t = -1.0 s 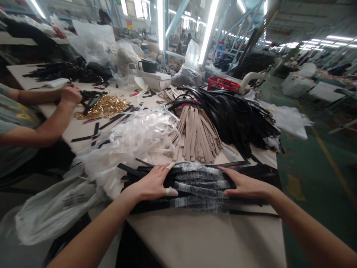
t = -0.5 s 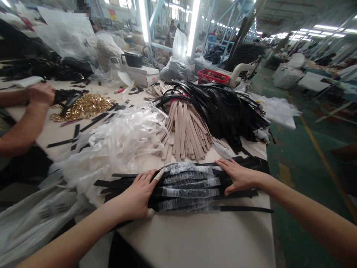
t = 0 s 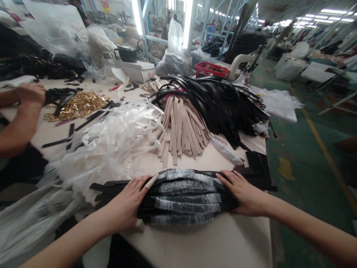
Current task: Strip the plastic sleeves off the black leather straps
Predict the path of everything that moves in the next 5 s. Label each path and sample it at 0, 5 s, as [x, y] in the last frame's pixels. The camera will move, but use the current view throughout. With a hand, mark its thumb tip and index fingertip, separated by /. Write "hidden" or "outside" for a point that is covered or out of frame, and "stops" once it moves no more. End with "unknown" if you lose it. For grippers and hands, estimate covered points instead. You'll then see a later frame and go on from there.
bundle of black straps in plastic sleeves: [187, 197] [251, 201]
left hand: [138, 212]/[158, 179] [199, 200]/[205, 190]
right hand: [235, 212]/[218, 177] [308, 233]/[289, 218]

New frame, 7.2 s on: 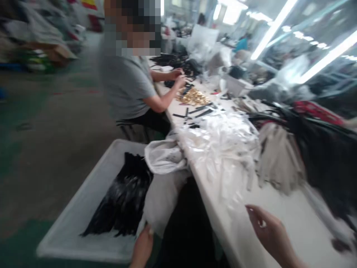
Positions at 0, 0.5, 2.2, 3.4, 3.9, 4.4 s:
clear plastic sleeve: hidden [243, 201] [271, 195] hidden [290, 207] [290, 211]
right hand: [251, 215]/[248, 208] [265, 179]/[267, 180] unknown

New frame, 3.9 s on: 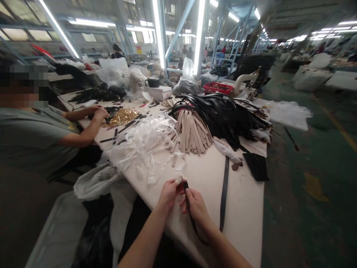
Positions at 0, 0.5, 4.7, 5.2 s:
black leather strap: [223, 216] [221, 225] [178, 214] [180, 212]
clear plastic sleeve: [180, 170] [169, 174] [171, 167] [173, 173]
left hand: [183, 178]/[184, 181] [177, 184]/[178, 188] [174, 185]/[181, 186] [180, 198]/[184, 203]
right hand: [187, 189]/[181, 196] [179, 202]/[177, 207] unknown

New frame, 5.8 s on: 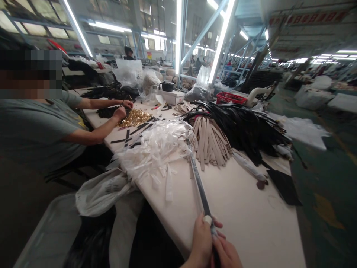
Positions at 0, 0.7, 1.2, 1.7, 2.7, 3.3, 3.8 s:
black leather strap: [215, 240] [220, 229] [205, 219] [214, 230] [211, 208] [200, 203] [224, 196]
clear plastic sleeve: [200, 186] [209, 188] [209, 202] [218, 223] [197, 236] [178, 231] [210, 191]
left hand: [209, 215]/[211, 216] [200, 208]/[204, 207] [205, 172]/[205, 177] [212, 191]/[214, 198] outside outside/[152, 261] [190, 196]/[191, 187]
right hand: [211, 235]/[205, 249] [207, 194]/[202, 199] [212, 189]/[205, 184] [208, 165]/[207, 171] [253, 149]/[250, 148] [250, 147]/[252, 145] [285, 187]/[289, 188]

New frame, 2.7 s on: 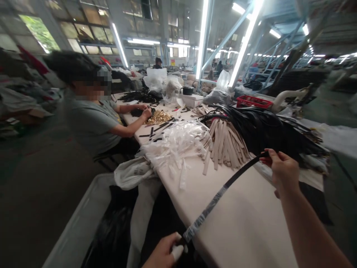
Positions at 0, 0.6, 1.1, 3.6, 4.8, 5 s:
black leather strap: [219, 196] [214, 191] [234, 195] [244, 202] stops
clear plastic sleeve: [204, 214] [190, 207] [219, 182] [229, 195] stops
black leather strap: hidden hidden hidden [278, 223] [213, 255] [216, 259]
clear plastic sleeve: hidden hidden hidden [171, 171] [184, 177] [185, 175]
left hand: [186, 246]/[187, 251] [163, 238]/[166, 228] [201, 186]/[203, 179] [173, 177]/[172, 179] [195, 185]/[195, 189] [197, 188]/[197, 195]
right hand: [268, 150]/[266, 149] [264, 148]/[267, 147] [307, 196]/[312, 198] [264, 203]/[258, 198] [197, 200]/[193, 211] [196, 200]/[192, 212]

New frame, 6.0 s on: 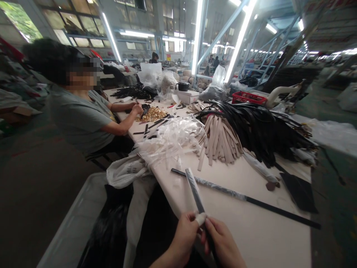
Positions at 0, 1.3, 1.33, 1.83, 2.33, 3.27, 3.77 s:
black leather strap: [211, 244] [211, 238] [212, 236] [215, 236] [215, 234] [216, 241] [209, 246]
clear plastic sleeve: [194, 190] [196, 186] [198, 187] [203, 189] [204, 195] [206, 208] [208, 228]
left hand: [204, 210]/[204, 223] [205, 209]/[211, 217] [207, 212]/[213, 220] [212, 218]/[214, 220] unknown
right hand: [205, 220]/[201, 236] [211, 236]/[205, 251] [211, 235]/[207, 249] [213, 232]/[208, 243] [214, 233]/[209, 246] [217, 243]/[211, 259] [218, 188]/[211, 188]

